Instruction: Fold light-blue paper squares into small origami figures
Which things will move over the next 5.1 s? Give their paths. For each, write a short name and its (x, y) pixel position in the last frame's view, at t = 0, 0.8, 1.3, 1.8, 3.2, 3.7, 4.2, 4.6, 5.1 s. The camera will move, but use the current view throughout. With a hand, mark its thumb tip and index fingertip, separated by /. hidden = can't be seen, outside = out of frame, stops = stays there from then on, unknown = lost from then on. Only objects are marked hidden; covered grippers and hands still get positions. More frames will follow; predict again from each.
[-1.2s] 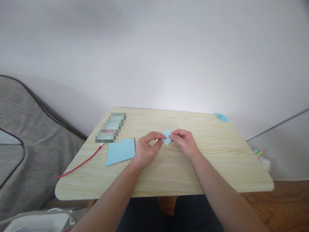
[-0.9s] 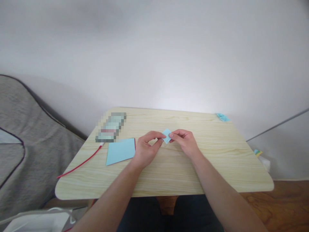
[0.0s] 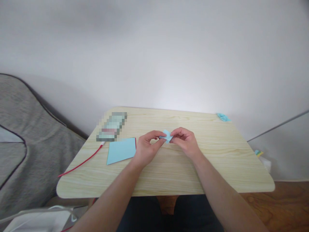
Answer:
right hand: (171, 140)/(172, 135) (169, 138)/(172, 137) (168, 137)/(171, 138) (168, 138)/(170, 135) (168, 137)/(169, 140) (172, 134)/(171, 135) (170, 135)/(171, 137) (168, 140)/(170, 133) (169, 138)/(171, 136)

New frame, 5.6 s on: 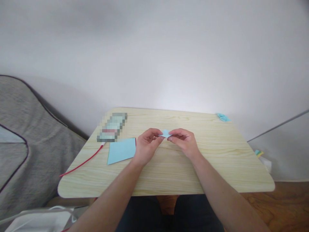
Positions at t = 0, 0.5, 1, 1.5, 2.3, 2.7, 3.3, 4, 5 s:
left hand: (165, 137)/(162, 134) (166, 137)/(163, 135) (165, 137)/(161, 136) (164, 136)/(159, 135) (165, 138)/(162, 137) (164, 138)/(164, 141) (162, 136)/(161, 141) (163, 136)/(162, 141) (163, 136)/(162, 144)
right hand: (169, 139)/(170, 134) (171, 136)/(170, 135) (169, 136)/(172, 136) (169, 137)/(174, 133) (166, 138)/(167, 140) (167, 137)/(167, 141) (168, 136)/(166, 140) (167, 140)/(168, 131) (168, 140)/(166, 132)

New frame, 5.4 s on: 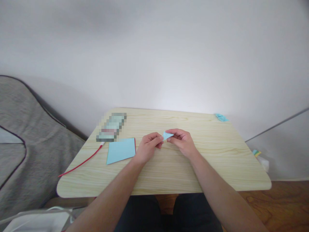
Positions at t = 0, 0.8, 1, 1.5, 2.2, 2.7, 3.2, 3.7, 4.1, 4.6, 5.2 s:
left hand: (163, 137)/(163, 144) (166, 138)/(164, 144) (166, 138)/(164, 143) (166, 138)/(164, 135) (163, 137)/(163, 137) (164, 138)/(164, 138) (161, 135)/(161, 134) (161, 134)/(160, 133) (159, 135)/(161, 130) (162, 142)/(165, 139) (164, 140)/(165, 140)
right hand: (167, 140)/(166, 132) (167, 136)/(166, 133) (168, 136)/(166, 133) (170, 138)/(167, 133) (166, 138)/(165, 137) (167, 137)/(166, 137) (169, 135)/(170, 135) (164, 144)/(164, 139) stops

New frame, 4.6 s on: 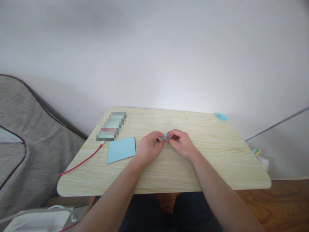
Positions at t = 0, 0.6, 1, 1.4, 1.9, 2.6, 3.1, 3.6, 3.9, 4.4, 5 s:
left hand: (163, 141)/(166, 138) (164, 139)/(165, 139) (164, 140)/(163, 139) (164, 139)/(161, 137) (164, 140)/(160, 137) (164, 138)/(162, 140) (163, 135)/(162, 139) (162, 134)/(162, 137) (163, 135)/(164, 138) (163, 135)/(164, 137) (161, 133)/(161, 136)

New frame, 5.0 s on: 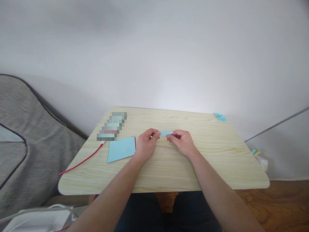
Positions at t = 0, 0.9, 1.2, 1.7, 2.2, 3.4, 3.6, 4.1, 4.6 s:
left hand: (161, 133)/(161, 135) (162, 136)/(160, 139) (161, 135)/(160, 138) (159, 135)/(159, 128) (159, 139)/(162, 137) stops
right hand: (167, 137)/(169, 140) (169, 135)/(170, 138) (172, 131)/(170, 130) (171, 132)/(170, 134) (170, 135)/(168, 137) (167, 139)/(166, 138) stops

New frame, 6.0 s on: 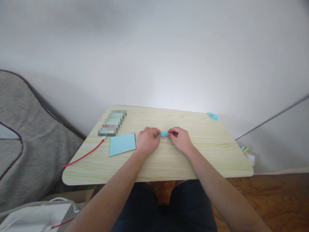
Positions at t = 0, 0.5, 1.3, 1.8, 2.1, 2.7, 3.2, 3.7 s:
small light-blue origami boat: (164, 134) (173, 133) (219, 121) stops
left hand: (159, 136)/(161, 135) (160, 137)/(163, 126) (160, 136)/(161, 134) (161, 135)/(161, 134) (161, 135)/(161, 134) (161, 135)/(161, 134) (160, 135)/(162, 134) (148, 144)/(151, 136)
right hand: (170, 134)/(168, 134) (180, 132)/(178, 132) (222, 123)/(221, 122) (221, 121)/(221, 120) (221, 121)/(221, 119) (224, 121)/(224, 120) (209, 123)/(209, 123) (170, 133)/(168, 133)

